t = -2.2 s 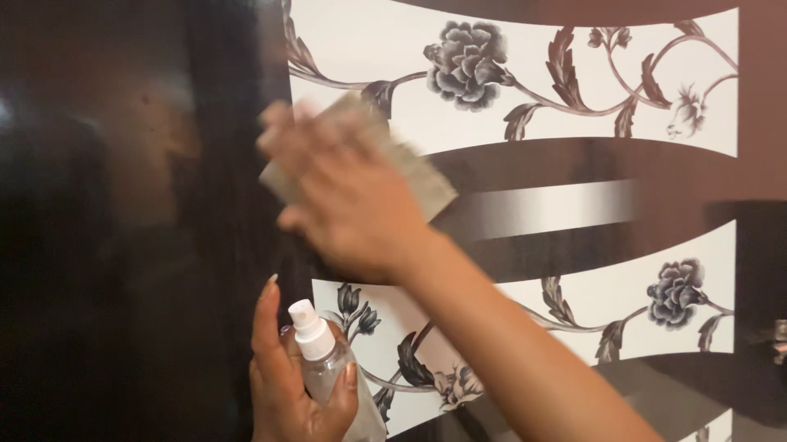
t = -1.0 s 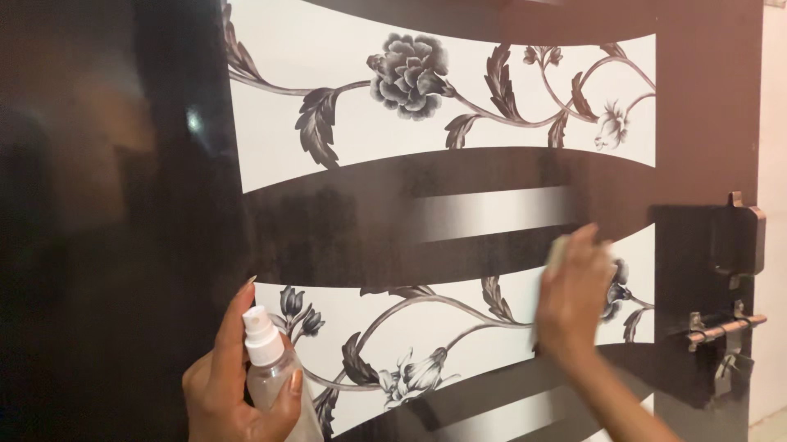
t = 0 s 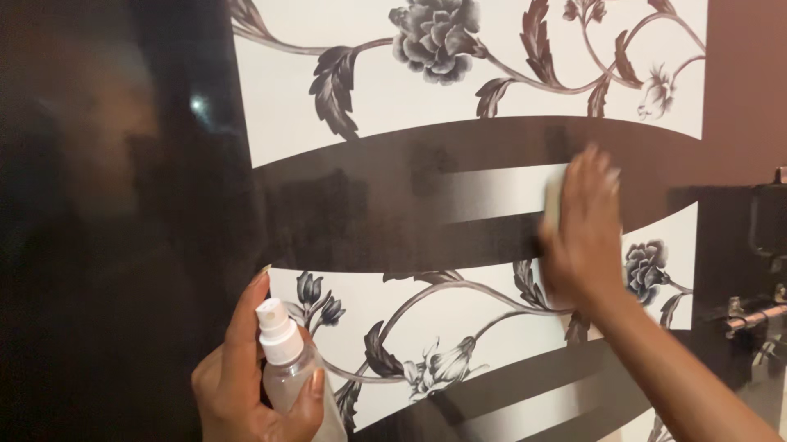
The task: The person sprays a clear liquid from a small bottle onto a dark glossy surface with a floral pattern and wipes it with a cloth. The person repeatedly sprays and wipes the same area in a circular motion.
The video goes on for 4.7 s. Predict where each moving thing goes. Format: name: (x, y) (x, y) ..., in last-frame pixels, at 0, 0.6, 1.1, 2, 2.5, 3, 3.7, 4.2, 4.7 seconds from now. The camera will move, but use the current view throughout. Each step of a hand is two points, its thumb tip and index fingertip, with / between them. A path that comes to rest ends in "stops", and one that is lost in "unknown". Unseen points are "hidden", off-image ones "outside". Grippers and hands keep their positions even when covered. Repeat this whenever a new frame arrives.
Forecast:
folded grey-green cloth: (575, 233) (547, 256) (432, 356) (612, 233) (465, 339) (410, 193) (495, 201) (556, 250) (487, 306)
right hand: (537, 225)/(565, 170) (507, 258)/(527, 196) (396, 395)/(378, 324) (581, 205)/(604, 155) (433, 392)/(398, 327) (366, 205)/(369, 140) (457, 200)/(457, 146) (517, 250)/(522, 191) (441, 318)/(425, 266)

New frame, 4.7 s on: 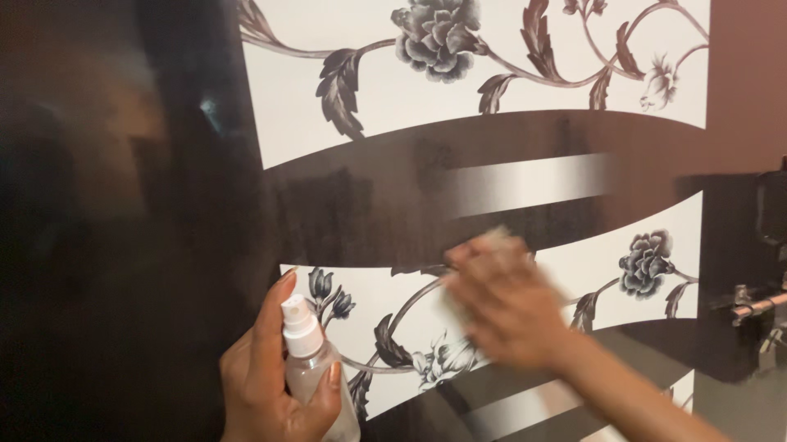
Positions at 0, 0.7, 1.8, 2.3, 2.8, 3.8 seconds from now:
folded grey-green cloth: (504, 292) (472, 325) (613, 247) (455, 166) (440, 169) (423, 324)
right hand: (458, 305)/(441, 254) (431, 349)/(409, 295) (590, 216)/(617, 174) (421, 180)/(429, 115) (398, 159)/(420, 92) (373, 356)/(358, 291)

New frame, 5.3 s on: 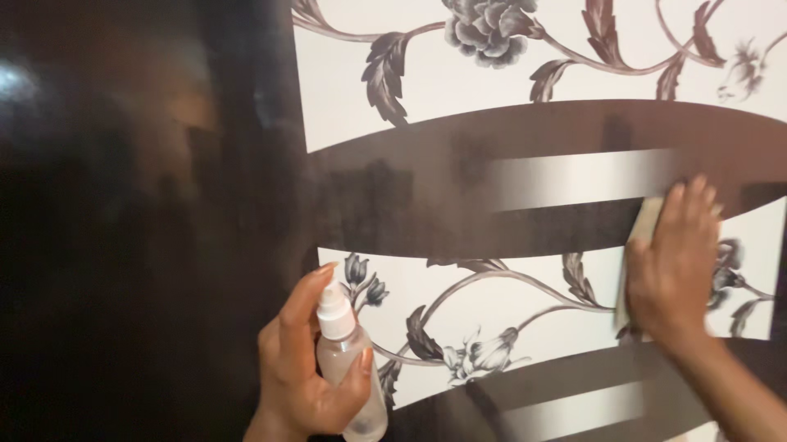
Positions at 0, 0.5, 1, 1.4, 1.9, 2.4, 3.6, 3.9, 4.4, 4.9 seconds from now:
small clear spray bottle: (348, 362) (351, 368) (343, 366) (344, 359) (343, 362) (344, 365) (420, 294) (425, 289) (426, 297) (400, 312)
folded grey-green cloth: (659, 263) (477, 331) (549, 204) (518, 339) (474, 344) (462, 232) (545, 267) (551, 272) (557, 272) (557, 275)
left hand: (362, 347)/(327, 268) (368, 354)/(335, 272) (364, 353)/(331, 271) (362, 348)/(328, 271) (359, 348)/(324, 274) (357, 348)/(324, 278) (436, 279)/(400, 199) (433, 275)/(435, 191) (452, 278)/(431, 213) (428, 285)/(406, 227)
right hand: (638, 226)/(680, 173) (437, 361)/(445, 286) (506, 201)/(536, 134) (469, 377)/(471, 300) (427, 380)/(415, 318) (419, 250)/(436, 187) (486, 275)/(497, 215) (494, 272)/(502, 214) (500, 272)/(505, 216) (503, 271)/(506, 217)

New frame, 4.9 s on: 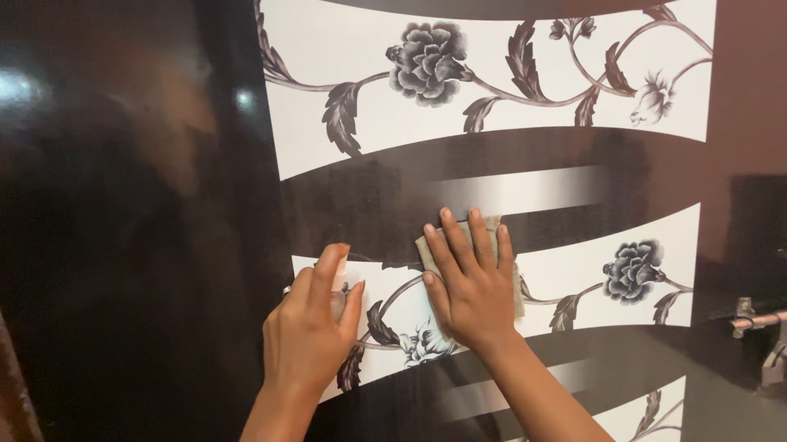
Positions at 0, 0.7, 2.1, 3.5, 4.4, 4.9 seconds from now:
small clear spray bottle: (337, 304) (273, 326) (269, 344) (263, 350) stops
folded grey-green cloth: (470, 275) (430, 316) (440, 165) (470, 192) (350, 240) (637, 200)
left hand: (362, 283)/(341, 238) (298, 294)/(258, 251) (286, 321)/(245, 269) (279, 325)/(240, 277) (281, 329)/(241, 279) (284, 330)/(246, 280)
right hand: (429, 272)/(430, 228) (387, 314)/(382, 269) (408, 162)/(430, 116) (422, 196)/(442, 140) (311, 261)/(297, 206) (613, 160)/(636, 130)

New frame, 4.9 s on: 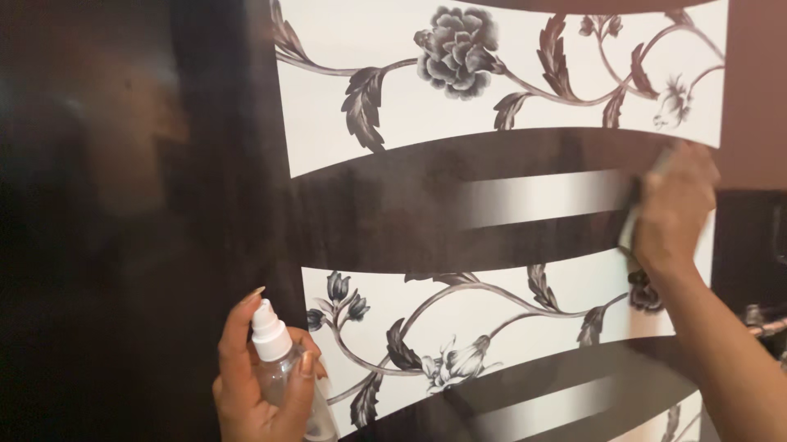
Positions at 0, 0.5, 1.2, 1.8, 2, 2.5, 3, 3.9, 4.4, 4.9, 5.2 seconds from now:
small clear spray bottle: (289, 379) (289, 381) (290, 382) (295, 380) (293, 382) (294, 385) (289, 384) (294, 390) (291, 396) (297, 401) (295, 401)
folded grey-green cloth: (662, 206) (330, 190) (664, 262) (391, 261) (504, 263) (429, 309) (549, 174) (411, 306) (276, 222) (654, 247) (563, 199)
left hand: (305, 354)/(261, 297) (305, 358)/(258, 297) (305, 356)/(262, 295) (311, 356)/(267, 297) (308, 358)/(267, 296) (311, 360)/(264, 297) (308, 360)/(262, 296) (306, 365)/(251, 308) (303, 370)/(249, 313) (309, 377)/(264, 315) (308, 374)/(261, 316)
right hand: (638, 167)/(657, 139) (267, 215)/(274, 138) (658, 218)/(696, 203) (337, 305)/(323, 239) (468, 285)/(470, 227) (382, 333)/(368, 278) (503, 144)/(518, 96) (379, 350)/(340, 311) (223, 261)/(180, 206) (630, 217)/(646, 180) (530, 189)/(556, 149)

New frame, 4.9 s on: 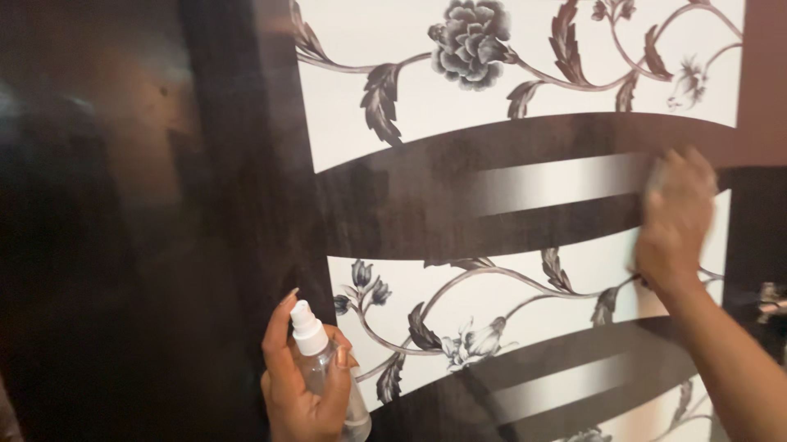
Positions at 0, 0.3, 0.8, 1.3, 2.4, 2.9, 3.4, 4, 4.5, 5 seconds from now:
folded grey-green cloth: (670, 219) (577, 174) (535, 307) (439, 394) (616, 229) (429, 344) (563, 200) (462, 325) (640, 184) (450, 354)
right hand: (646, 189)/(663, 151) (544, 165)/(570, 123) (500, 333)/(494, 281) (394, 427)/(372, 402) (594, 212)/(615, 166) (391, 397)/(364, 355) (528, 190)/(550, 138) (433, 387)/(395, 341) (624, 152)/(666, 116) (411, 410)/(384, 349)

